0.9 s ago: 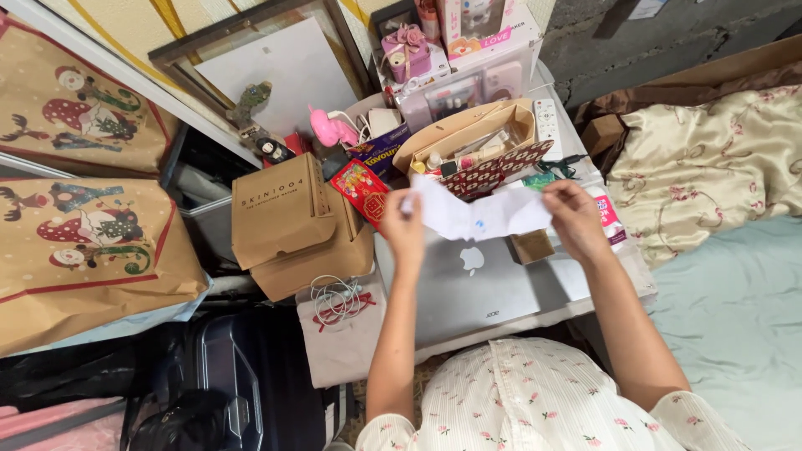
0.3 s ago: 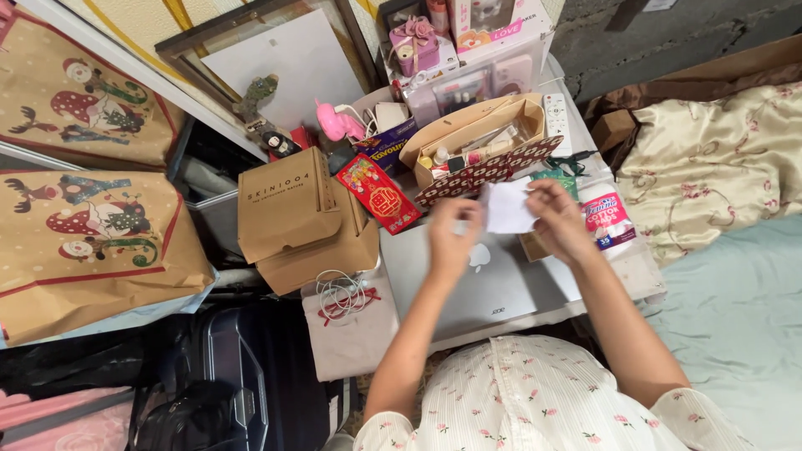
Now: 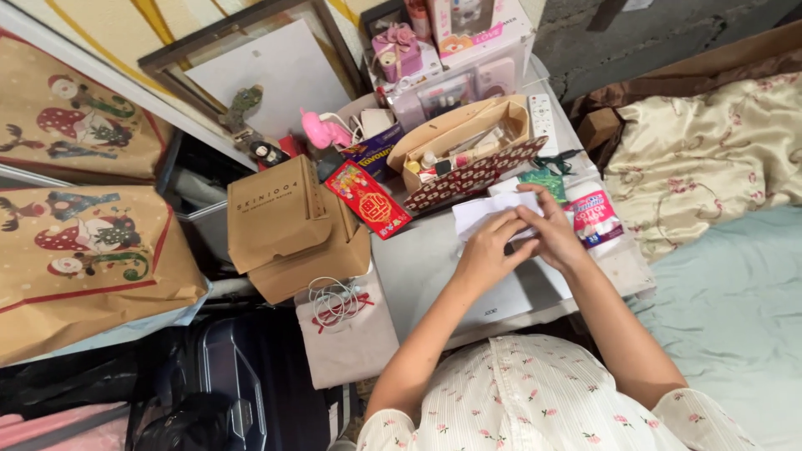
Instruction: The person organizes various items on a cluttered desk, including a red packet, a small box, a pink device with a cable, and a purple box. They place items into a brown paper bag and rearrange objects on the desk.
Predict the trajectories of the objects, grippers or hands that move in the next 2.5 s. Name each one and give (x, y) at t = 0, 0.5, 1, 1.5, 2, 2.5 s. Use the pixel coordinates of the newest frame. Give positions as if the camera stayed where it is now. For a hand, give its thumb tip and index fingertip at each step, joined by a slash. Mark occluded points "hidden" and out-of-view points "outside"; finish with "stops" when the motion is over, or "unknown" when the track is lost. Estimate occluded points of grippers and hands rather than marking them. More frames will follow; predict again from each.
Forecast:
white paper slip: (493, 213) (630, 188) (671, 196) (620, 217) (592, 212) (592, 212)
pink cotton pads pack: (593, 215) (593, 215) (598, 196) (624, 165) (531, 192) (488, 218)
left hand: (536, 241)/(528, 224) (585, 236)/(583, 224) (617, 227)/(618, 209) (609, 193)/(613, 168) (550, 224)/(554, 219) (516, 270)/(521, 249)
right hand: (522, 206)/(521, 185) (660, 177)/(685, 167) (708, 181)/(724, 169) (621, 194)/(615, 182) (588, 163)/(583, 154) (494, 207)/(492, 189)

